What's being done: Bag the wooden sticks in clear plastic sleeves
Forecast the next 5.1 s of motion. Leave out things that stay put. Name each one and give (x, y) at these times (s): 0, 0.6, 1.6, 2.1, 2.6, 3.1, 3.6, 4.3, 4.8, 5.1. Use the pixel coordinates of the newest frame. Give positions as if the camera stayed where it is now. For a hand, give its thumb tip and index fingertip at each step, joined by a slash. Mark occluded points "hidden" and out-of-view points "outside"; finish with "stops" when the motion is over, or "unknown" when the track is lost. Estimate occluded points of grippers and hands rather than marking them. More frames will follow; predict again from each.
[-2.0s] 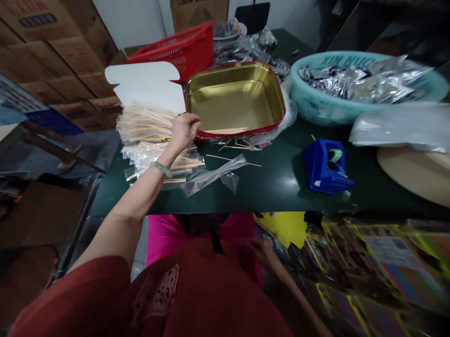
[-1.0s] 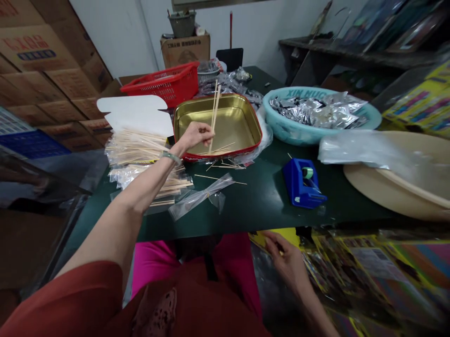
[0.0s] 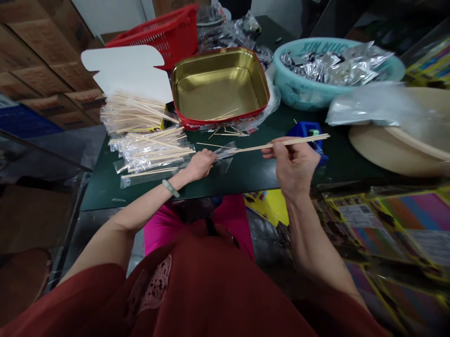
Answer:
bunch of wooden sticks: (281, 143) (263, 145) (260, 147) (268, 149) (260, 157) (262, 158) (363, 146) (248, 165) (211, 201) (210, 212)
clear plastic sleeve: (221, 154) (225, 168) (226, 168) (229, 159) (228, 157) (232, 162) (306, 159) (222, 196) (209, 202) (209, 209)
stack of clear plastic sleeves: (214, 159) (216, 176) (218, 178) (217, 177) (221, 176) (221, 174) (200, 159) (197, 163) stops
left hand: (210, 165)/(215, 161) (217, 172)/(214, 175) (219, 170)/(222, 171) (217, 166)/(220, 169) (222, 164)/(221, 167) (216, 168)/(219, 161) (204, 153)/(211, 145) (239, 187)/(234, 191) (237, 171)/(234, 179) (231, 170)/(240, 171)
right hand: (275, 140)/(271, 144) (254, 142)/(254, 146) (245, 156)/(242, 158) (243, 151)/(243, 154) (234, 159)/(230, 160) (247, 159)/(247, 160) (317, 151)/(322, 149) (272, 139)/(270, 130) (237, 161)/(239, 150) (237, 166)/(234, 162)

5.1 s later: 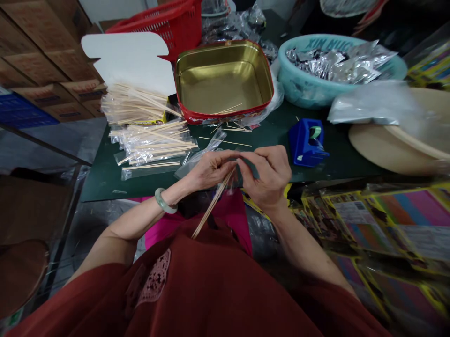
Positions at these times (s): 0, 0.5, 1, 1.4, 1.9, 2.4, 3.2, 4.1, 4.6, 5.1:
bunch of wooden sticks: (213, 204) (206, 212) (213, 196) (212, 206) (217, 197) (228, 162) (233, 196) (232, 187) (225, 191) (156, 134)
clear plastic sleeve: (217, 198) (212, 207) (217, 191) (216, 202) (219, 196) (226, 164) (233, 193) (232, 185) (224, 188) (153, 134)
left hand: (235, 163)/(243, 164) (238, 172)/(248, 178) (241, 159)/(246, 157) (245, 171)/(262, 166) (252, 167)/(263, 168) (241, 128)/(239, 136) (248, 159)/(246, 156) (251, 162)/(239, 159) (230, 165)/(224, 156) (136, 119)/(133, 131)
right hand: (241, 158)/(238, 155) (267, 153)/(260, 158) (281, 190)/(276, 189) (257, 162)/(256, 162) (304, 159)/(302, 165) (277, 202)/(278, 206) (250, 163)/(249, 161) (275, 157)/(261, 142) (228, 167)/(233, 180) (256, 155)/(254, 153)

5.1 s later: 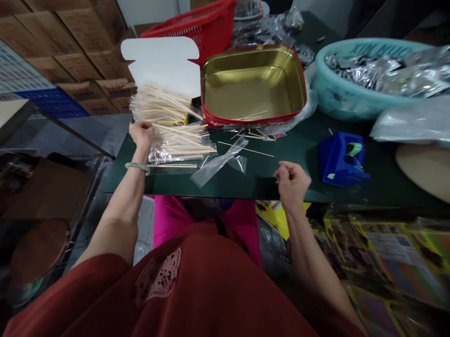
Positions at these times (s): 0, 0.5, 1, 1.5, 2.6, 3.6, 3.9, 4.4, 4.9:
bunch of wooden sticks: (251, 116) (251, 114) (264, 107) (334, 131) (334, 144) (297, 144) (333, 148) (291, 156) (294, 152)
clear plastic sleeve: hidden hidden hidden hidden hidden (226, 150) (230, 150) (235, 167) (242, 167)
stack of clear plastic sleeves: (219, 163) (219, 163) (219, 163) (219, 163) (219, 163) (219, 163) (227, 156) (230, 169) (238, 180)
single thin wooden stick: (246, 149) (246, 149) (246, 149) (246, 149) (266, 136) hidden hidden hidden hidden
left hand: (159, 118)/(156, 129) (232, 115)/(232, 116) (233, 120)/(231, 120) (266, 124)/(259, 131) (285, 124)/(282, 131) (262, 164)/(259, 169) (233, 158)/(230, 153) (210, 172)/(224, 169) (237, 171)/(229, 173)
right hand: (280, 167)/(277, 164) (277, 167)/(271, 166) (279, 166)/(272, 166) (282, 153)/(293, 140) (310, 134)/(298, 144) (290, 138)/(288, 146) (330, 142)/(319, 152) (290, 148)/(284, 156) (288, 145)/(284, 151)

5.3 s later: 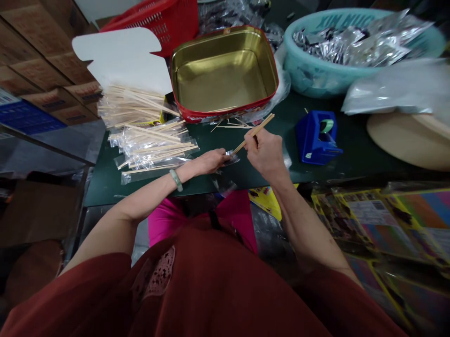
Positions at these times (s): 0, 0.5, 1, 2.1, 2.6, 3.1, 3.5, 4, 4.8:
bunch of wooden sticks: (253, 134) (256, 134) (277, 131) (253, 147) (294, 140) (385, 133) (275, 144) (207, 193) (218, 190)
clear plastic sleeve: (229, 157) (230, 158) (229, 150) (231, 159) (249, 152) (335, 140) (242, 168) (210, 192) (221, 186)
stack of clear plastic sleeves: (221, 173) (222, 174) (221, 173) (221, 174) (228, 175) (207, 148) (201, 151) stops
left hand: (223, 164)/(227, 165) (221, 161)/(229, 161) (218, 158)/(223, 160) (221, 170)/(223, 152) (216, 166)/(215, 167) (205, 154)/(202, 142) (243, 179)/(240, 180) (244, 175)/(238, 176) (233, 160)/(239, 166)
right hand: (247, 134)/(245, 139) (246, 137)/(246, 139) (258, 132)/(258, 139) (240, 149)/(241, 143) (288, 134)/(292, 133) (362, 119)/(381, 129) (257, 146)/(261, 144) (236, 163)/(233, 145) (242, 159)/(239, 158)

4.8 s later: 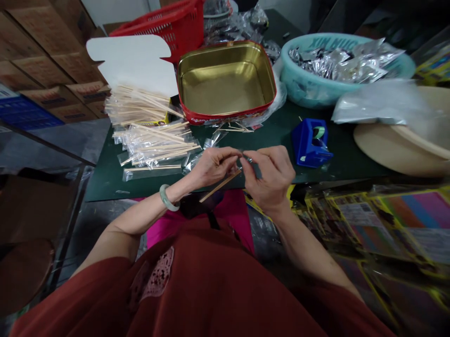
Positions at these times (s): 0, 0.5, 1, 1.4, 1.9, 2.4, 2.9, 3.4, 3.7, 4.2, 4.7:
bunch of wooden sticks: (221, 185) (213, 190) (227, 175) (229, 188) (232, 199) (226, 197) (226, 194) (222, 199) (223, 200) (237, 189) (220, 194)
clear plastic sleeve: (224, 183) (220, 187) (227, 173) (232, 184) (233, 195) (228, 192) (228, 191) (224, 196) (226, 197) (237, 187) (222, 192)
left hand: (236, 158)/(241, 164) (242, 169)/(242, 178) (240, 134)/(238, 146) (256, 153)/(250, 166) (247, 166)/(251, 163) (241, 166)/(244, 169) (234, 165)/(240, 169) (240, 172)/(245, 168) (240, 184)/(245, 164) (248, 184)/(247, 171) (249, 166)/(236, 179)
right hand: (245, 156)/(241, 156) (271, 152)/(263, 158) (273, 209)/(282, 218) (247, 175)/(250, 166) (256, 171)/(250, 167) (256, 173)/(245, 170) (256, 174)/(244, 169) (247, 176)/(244, 174) (251, 173)/(248, 176) (258, 169)/(256, 170) (248, 174)/(240, 171)

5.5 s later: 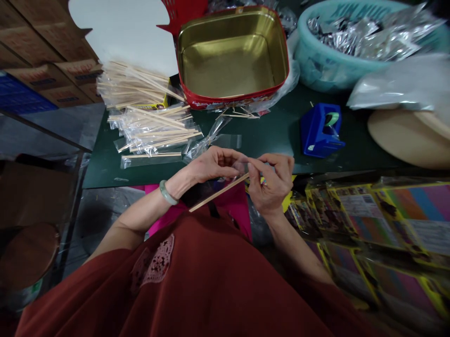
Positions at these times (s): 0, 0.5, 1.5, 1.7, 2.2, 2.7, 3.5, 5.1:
bunch of wooden sticks: (220, 192) (219, 192) (211, 191) (222, 183) (220, 174) (216, 174) (216, 180) (158, 117)
clear plastic sleeve: (222, 189) (222, 189) (214, 188) (223, 181) (223, 171) (219, 171) (219, 175) (156, 117)
left hand: (243, 176)/(248, 166) (251, 164)/(241, 172) (246, 161)/(238, 168) (246, 163)/(240, 163) (239, 156)/(233, 156) (238, 156)/(234, 157) (244, 154)/(232, 162) (124, 104)/(111, 97)
right hand: (251, 163)/(244, 160) (247, 165)/(242, 162) (245, 166)/(235, 160) (245, 163)/(249, 146) (252, 157)/(246, 147) (243, 153)/(239, 159) (241, 156)/(244, 167) (254, 148)/(252, 148)

